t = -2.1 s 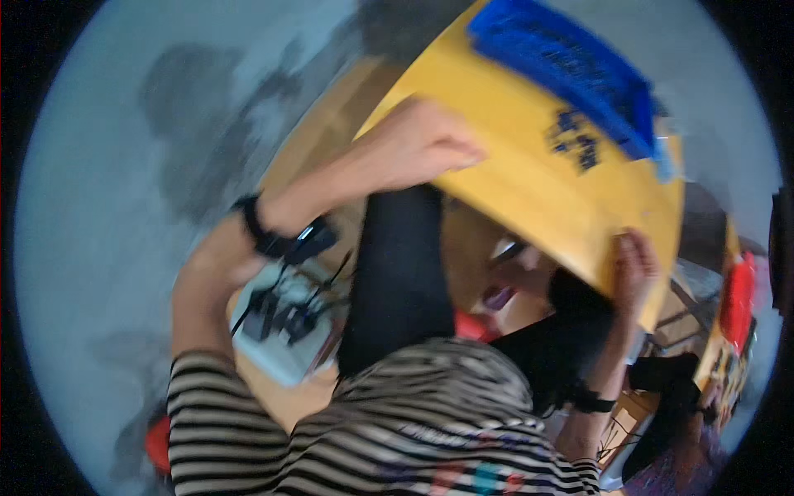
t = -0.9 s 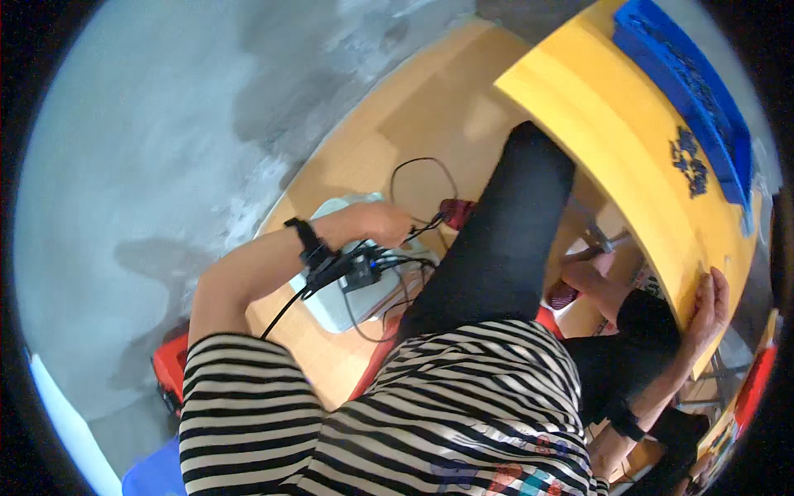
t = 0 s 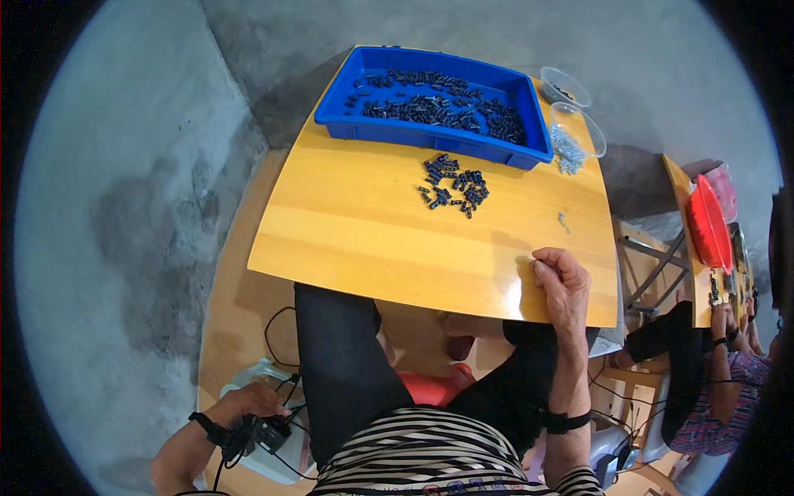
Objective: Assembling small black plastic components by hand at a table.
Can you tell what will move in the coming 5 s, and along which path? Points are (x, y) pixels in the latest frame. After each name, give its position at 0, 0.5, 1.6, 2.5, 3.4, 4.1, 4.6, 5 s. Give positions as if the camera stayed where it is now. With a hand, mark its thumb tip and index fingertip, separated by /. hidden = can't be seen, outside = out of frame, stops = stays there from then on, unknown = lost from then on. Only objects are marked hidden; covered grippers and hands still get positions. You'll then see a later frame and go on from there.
small black plastic cap: hidden hidden (434, 208) (465, 280) (464, 305) (463, 304) (472, 325) (486, 330)
small black plastic barrel: hidden hidden hidden (485, 270) (472, 304) (504, 225) stops
tiny metal spring: hidden hidden hidden hidden hidden hidden (562, 227) (547, 292)
left hand: (287, 415)/(273, 407) (276, 385)/(269, 374) (426, 211)/(432, 202) (457, 288)/(464, 274) (460, 311)/(465, 298) (457, 308)/(461, 302) (468, 330)/(471, 324) (480, 334)/(483, 326)
right hand: (538, 265)/(537, 258) (503, 244)/(500, 236) (480, 237)/(477, 231) (488, 270)/(486, 257) (478, 306)/(477, 294) (518, 238)/(520, 230) (567, 231)/(571, 229) (553, 285)/(544, 285)

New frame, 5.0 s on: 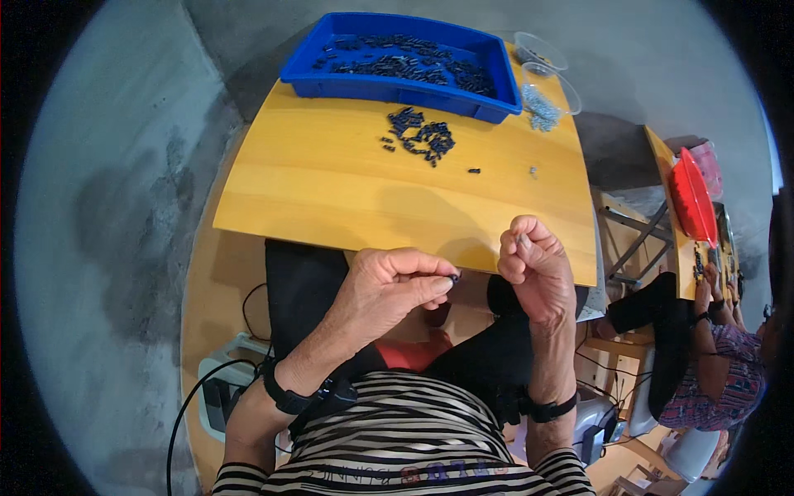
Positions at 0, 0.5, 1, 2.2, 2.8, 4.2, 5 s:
small black plastic cap: (454, 278) (430, 278) (430, 281) (421, 286) (408, 284) (388, 298) (380, 299)
small black plastic barrel: (474, 171) (474, 171) (474, 171) (474, 171) (474, 171) (474, 171) (408, 291)
tiny metal spring: (520, 239) (457, 275) (441, 277) hidden hidden hidden hidden
left hand: (447, 281)/(452, 274) (423, 282)/(428, 271) (422, 285)/(429, 274) (416, 294)/(422, 286) (402, 289)/(408, 281) (383, 304)/(387, 297) (369, 305)/(377, 294)
right hand: (525, 232)/(516, 231) (470, 266)/(450, 264) (457, 267)/(444, 262) (427, 287)/(423, 277) (417, 296)/(412, 275) (472, 217)/(467, 206) (422, 279)/(420, 272)

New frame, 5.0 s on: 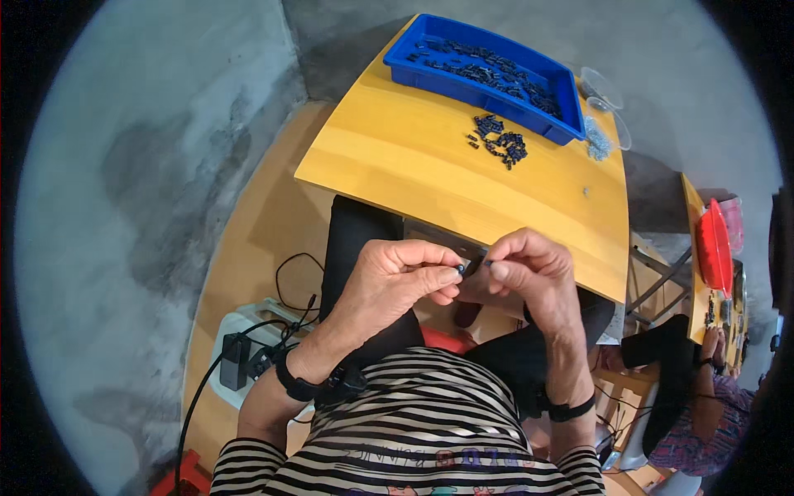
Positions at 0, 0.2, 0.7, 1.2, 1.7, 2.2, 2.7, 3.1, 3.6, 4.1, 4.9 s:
small black plastic cap: (460, 268) (462, 276) (462, 286) (460, 293) (464, 293) (466, 297) (466, 302) (461, 295) stops
small black plastic barrel: (488, 264) (473, 274) (468, 288) (469, 292) (471, 295) (472, 298) (473, 302) (466, 297) (466, 290) (470, 295) hidden
left hand: (452, 271)/(457, 263) (452, 279)/(459, 269) (455, 288)/(458, 281) (455, 295)/(460, 290) (458, 296)/(463, 292) (460, 295)/(461, 292) (460, 302)/(463, 301) (458, 300)/(461, 298) (453, 294)/(457, 290) stops
right hand: (499, 257)/(497, 251) (480, 277)/(479, 270) (482, 291)/(478, 283) (487, 304)/(474, 290) (484, 297)/(478, 293) (475, 294)/(471, 291) (478, 293)/(473, 288) (467, 290)/(466, 288) (469, 291)/(470, 288) (478, 287)/(472, 288) (467, 281)/(463, 285)

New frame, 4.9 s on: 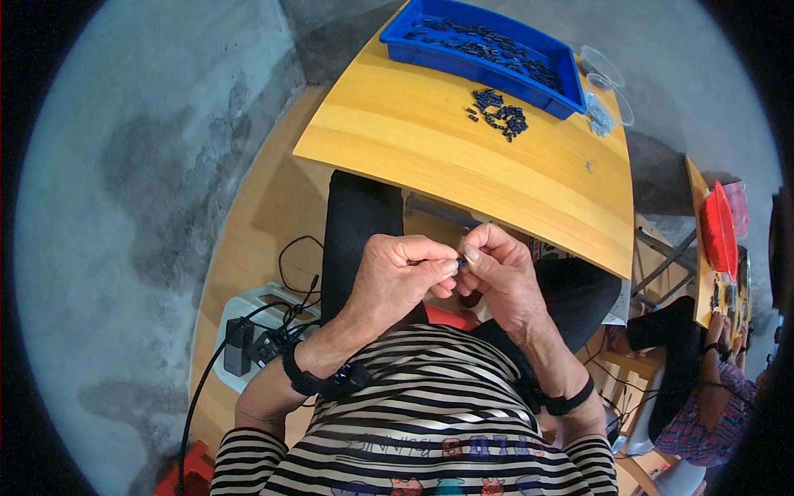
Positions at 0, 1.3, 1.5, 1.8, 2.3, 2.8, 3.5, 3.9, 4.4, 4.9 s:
small black plastic cap: (462, 262) (465, 260) (466, 263) (475, 261) (500, 232) (505, 210) (518, 213) hidden hidden hidden
left hand: (453, 262)/(459, 261) (463, 269)/(464, 262) (464, 271)/(464, 268) (471, 266)/(472, 259) (495, 239)/(499, 234) (496, 216)/(499, 209) (510, 219)/(511, 208) (480, 302)/(493, 291) (458, 348)/(474, 340) (448, 355)/(466, 346)
right hand: (469, 249)/(465, 254) (472, 247)/(464, 241) (473, 251)/(459, 243) (479, 247)/(451, 244) (510, 220)/(480, 213) (512, 197)/(487, 191) (541, 200)/(496, 223) (495, 316)/(478, 319) (461, 375)/(472, 358) (447, 384)/(463, 368)

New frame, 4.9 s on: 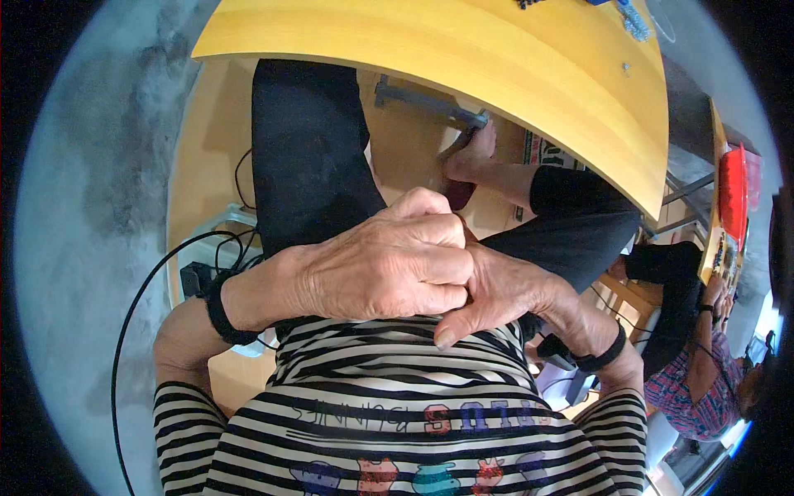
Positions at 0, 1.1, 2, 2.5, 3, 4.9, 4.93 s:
left hand: (433, 309)/(459, 297) (424, 316)/(449, 301) (428, 305)/(432, 293) (433, 302)/(459, 293) (454, 267)/(488, 242) outside outside
right hand: (432, 344)/(453, 314) (423, 342)/(454, 320) (418, 318)/(443, 321) (423, 315)/(443, 316) (552, 290)/(539, 282) (538, 0)/outside outside

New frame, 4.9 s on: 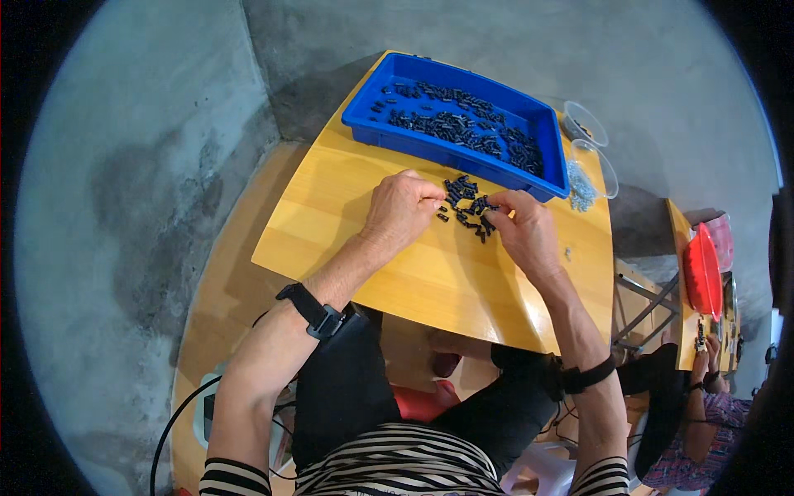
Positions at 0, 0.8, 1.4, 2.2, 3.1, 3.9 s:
small black plastic cap: hidden hidden (464, 281) (455, 308) (458, 298) (454, 296)
small black plastic barrel: hidden hidden hidden (461, 311) (498, 257) (495, 253)
left hand: (436, 202)/(439, 195) (433, 205)/(435, 198) (460, 284)/(463, 273) (446, 308)/(455, 303) (454, 305)/(457, 303) (449, 301)/(454, 294)
right hand: (493, 215)/(495, 204) (474, 212)/(478, 208) (469, 291)/(467, 278) (461, 321)/(467, 304) (495, 268)/(496, 258) (499, 255)/(503, 249)

